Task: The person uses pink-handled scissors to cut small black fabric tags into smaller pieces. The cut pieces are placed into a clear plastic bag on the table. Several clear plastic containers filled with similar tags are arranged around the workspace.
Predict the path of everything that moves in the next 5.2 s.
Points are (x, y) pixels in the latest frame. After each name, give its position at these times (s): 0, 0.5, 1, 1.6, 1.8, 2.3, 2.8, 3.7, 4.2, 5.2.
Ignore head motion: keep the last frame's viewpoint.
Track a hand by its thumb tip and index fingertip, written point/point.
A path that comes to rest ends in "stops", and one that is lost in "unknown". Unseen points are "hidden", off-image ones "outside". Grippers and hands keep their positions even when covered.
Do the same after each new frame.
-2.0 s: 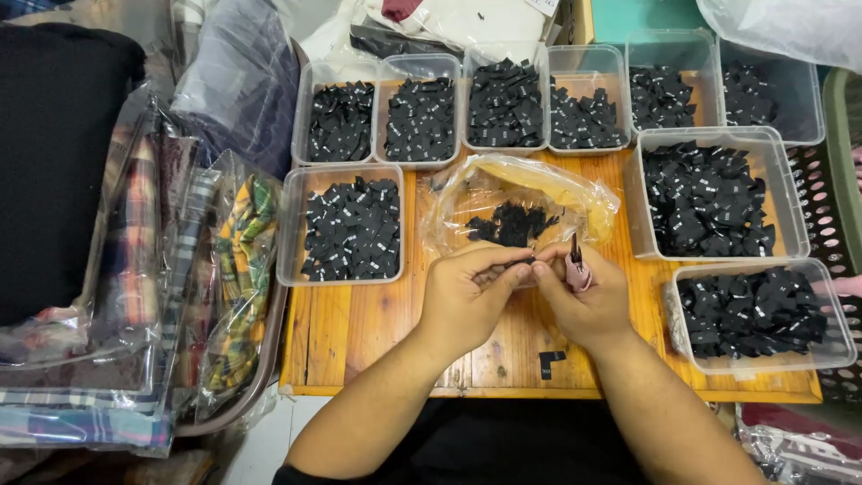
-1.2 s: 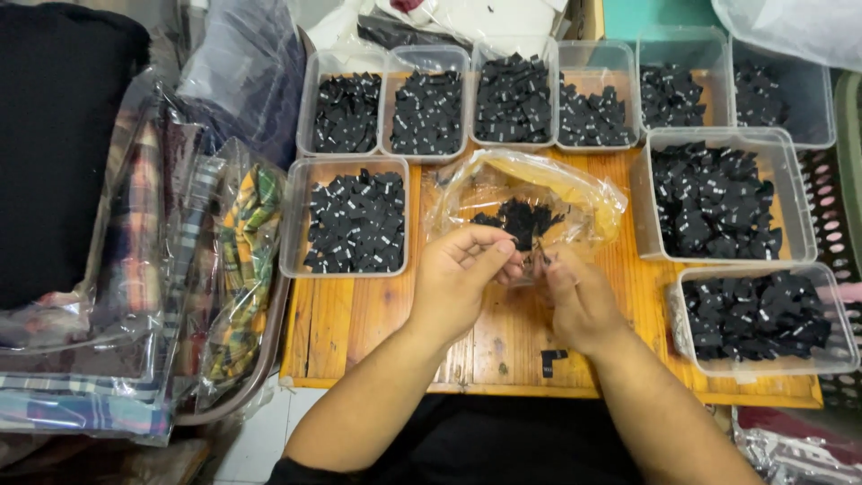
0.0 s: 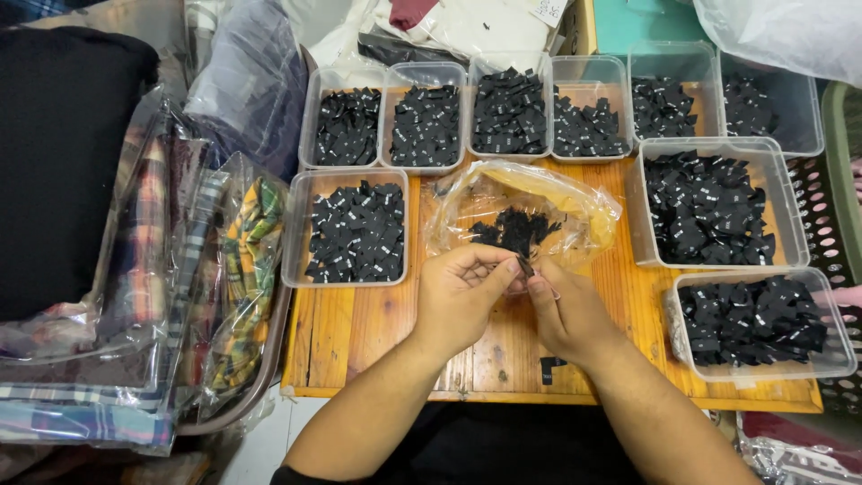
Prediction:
pink-handled thread snips: (535, 278) (533, 277) (534, 276) (534, 276) (532, 277) (533, 277) (537, 277) (568, 255) (594, 270) (613, 268)
small black fabric tag: (520, 260) (519, 261) (520, 261) (521, 260) (519, 261) (520, 263) (523, 258) (507, 244) (514, 248) hidden
left hand: (516, 260)/(519, 253) (515, 262)/(518, 257) (514, 259)/(517, 256) (513, 259)/(516, 251) (517, 260)/(518, 254) (518, 263)/(519, 257) (517, 260)/(519, 255) (489, 257)/(509, 234) (505, 251)/(508, 235) (453, 242)/(465, 212)
right hand: (530, 275)/(524, 290) (528, 277)/(531, 296) (531, 277)/(535, 300) (531, 271)/(538, 300) (534, 277)/(540, 303) (527, 267)/(534, 299) (539, 273)/(534, 301) (571, 262)/(549, 268) (594, 275)/(569, 266) (610, 286)/(602, 259)

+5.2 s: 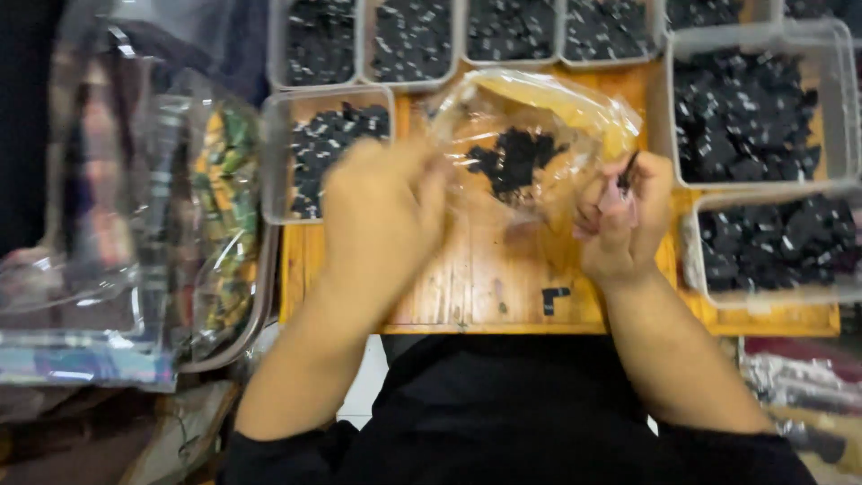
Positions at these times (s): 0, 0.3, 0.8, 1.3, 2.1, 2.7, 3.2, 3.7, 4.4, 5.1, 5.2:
pink-handled thread snips: (624, 186) (612, 186) (599, 196) (589, 191) (561, 192) (550, 195) (546, 199) stops
small black fabric tag: (558, 292) (568, 292) (546, 251) (518, 201) (520, 169) (521, 168) (528, 177) stops
left hand: (438, 169)/(450, 132) (561, 294)/(561, 289) (566, 289)/(558, 288) (514, 210)/(509, 203) (514, 174)/(513, 157) (519, 174)/(522, 162) (524, 178)/(526, 170) (524, 184)/(526, 177) (520, 178)/(524, 170) (522, 188)/(524, 180) (522, 188)/(524, 182)
right hand: (619, 208)/(611, 178) (603, 202)/(604, 169) (578, 211)/(587, 173) (570, 205)/(570, 168) (564, 200)/(538, 198) (560, 199)/(537, 216) (546, 202)/(534, 213) (544, 198)/(535, 216) (545, 202)/(536, 222) stops

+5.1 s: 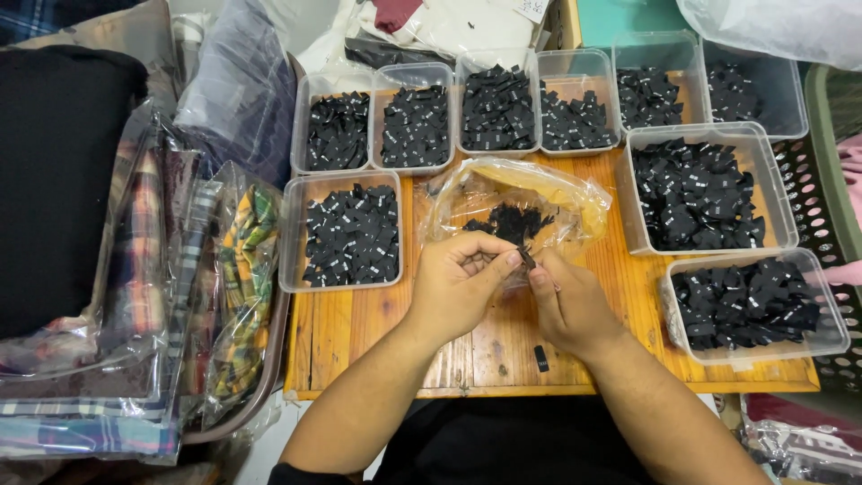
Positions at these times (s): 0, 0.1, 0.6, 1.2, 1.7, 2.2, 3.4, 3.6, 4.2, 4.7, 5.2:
pink-handled thread snips: (533, 267) (533, 267) (555, 260) (577, 256) (583, 258) (566, 262) (579, 261) (582, 255) (578, 259) (534, 262) (534, 262)
small black fabric tag: (520, 251) (520, 250) (521, 243) hidden hidden (508, 272) (524, 251) (527, 250) (525, 245) (514, 238) (516, 240)
left hand: (518, 256)/(519, 249) (518, 256)/(519, 251) (516, 245)/(520, 232) (496, 342)/(491, 337) (511, 314)/(521, 310) (513, 260)/(519, 236) (516, 252)/(511, 203) (522, 257)/(513, 207) (519, 248)/(524, 236) (508, 240)/(509, 232) (511, 245)/(512, 236)
right hand: (535, 271)/(527, 283) (535, 272)/(530, 285) (564, 266)/(543, 283) (579, 265)/(557, 267) (570, 267)/(556, 267) (530, 263)/(536, 265) (546, 261)/(539, 255) (544, 259)/(539, 251) (538, 252)/(532, 246) (538, 270)/(524, 272) (538, 268)/(525, 279)

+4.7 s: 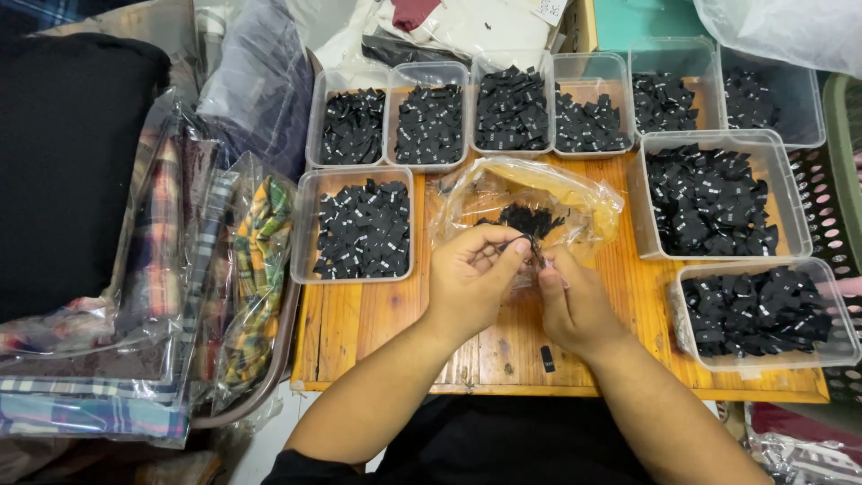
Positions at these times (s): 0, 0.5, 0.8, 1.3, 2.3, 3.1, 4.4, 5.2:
pink-handled thread snips: (544, 263) (544, 263) (543, 263) (545, 263) (547, 268) (553, 265) (568, 260) (574, 264)
small black fabric tag: (525, 237) (528, 240) (527, 240) (528, 240) (534, 250) (535, 252) (507, 225) (500, 219)
left hand: (520, 239)/(521, 231) (523, 245)/(524, 236) (523, 246)/(524, 239) (522, 242)/(525, 238) (528, 256)/(534, 252) (531, 255)/(536, 252) (478, 231)/(511, 219) (496, 223)/(497, 207)
right hand: (548, 271)/(533, 273) (548, 269)/(534, 279) (548, 268)/(535, 282) (557, 267)/(537, 284) (552, 269)/(542, 288) (561, 261)/(545, 291) (543, 258)/(537, 244) (547, 262)/(545, 234)

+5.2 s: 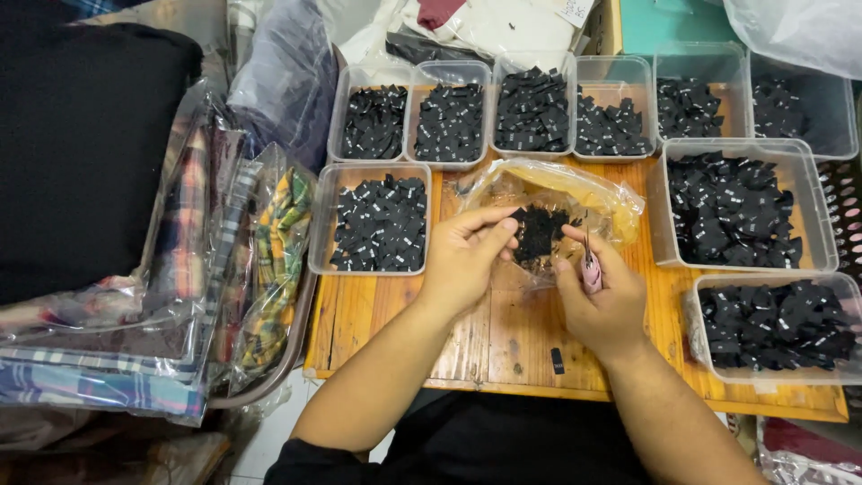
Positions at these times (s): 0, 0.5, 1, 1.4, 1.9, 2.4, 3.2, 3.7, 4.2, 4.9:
pink-handled thread snips: (590, 265) (611, 251) (623, 244) (630, 241) (630, 239) (626, 246) (584, 139) (578, 135) (582, 222) (594, 239)
small black fabric tag: (517, 217) (551, 241) (568, 246) (577, 239) (575, 242) (570, 249) hidden hidden hidden hidden
small black fabric tag: (556, 361) (556, 361) (556, 361) (556, 361) (553, 369) (557, 259) hidden hidden (532, 230) (538, 240)
left hand: (513, 221)/(515, 205) (545, 256)/(542, 222) (540, 253)/(545, 225) (570, 346)/(584, 344) (549, 368)/(550, 368) (546, 267)/(552, 243) (508, 228)/(505, 210) (503, 225)/(499, 207) (519, 237)/(522, 217) (536, 248)/(535, 228)
right hand: (563, 262)/(563, 234) (576, 253)/(569, 238) (586, 239)/(579, 246) (594, 236)/(591, 242) (592, 235)/(588, 242) (591, 244)/(587, 247) (574, 147)/(580, 151) (547, 142)/(548, 134) (551, 224)/(548, 221) (559, 231)/(557, 235)

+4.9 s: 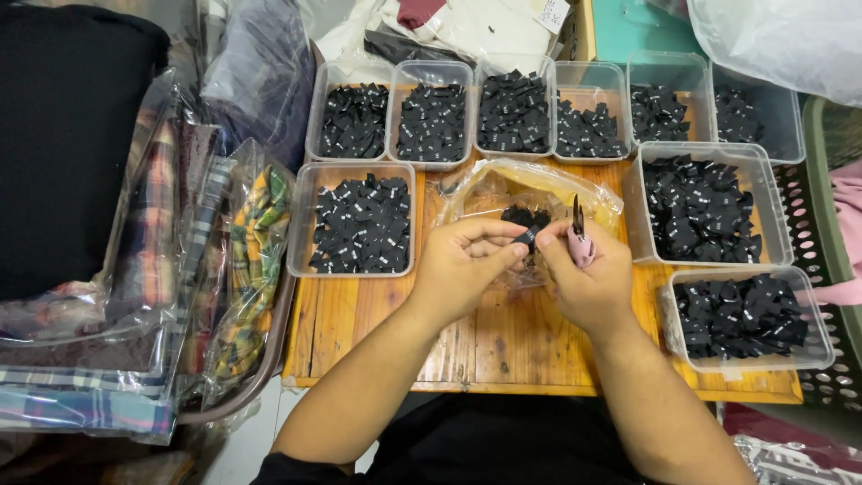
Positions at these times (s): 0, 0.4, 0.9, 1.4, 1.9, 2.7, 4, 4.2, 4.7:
pink-handled thread snips: (579, 238) (569, 251) (549, 271) (547, 270) (546, 269) stops
left hand: (524, 247)/(522, 228) (521, 241)/(522, 228) (522, 239)/(524, 229) (527, 244)/(527, 238) (527, 250)/(528, 245) stops
right hand: (545, 231)/(543, 234) (539, 243)/(536, 231) (542, 281)/(538, 270) (544, 277)/(539, 279) (546, 273)/(536, 277) (542, 276)/(537, 285) (550, 276)/(546, 293) stops

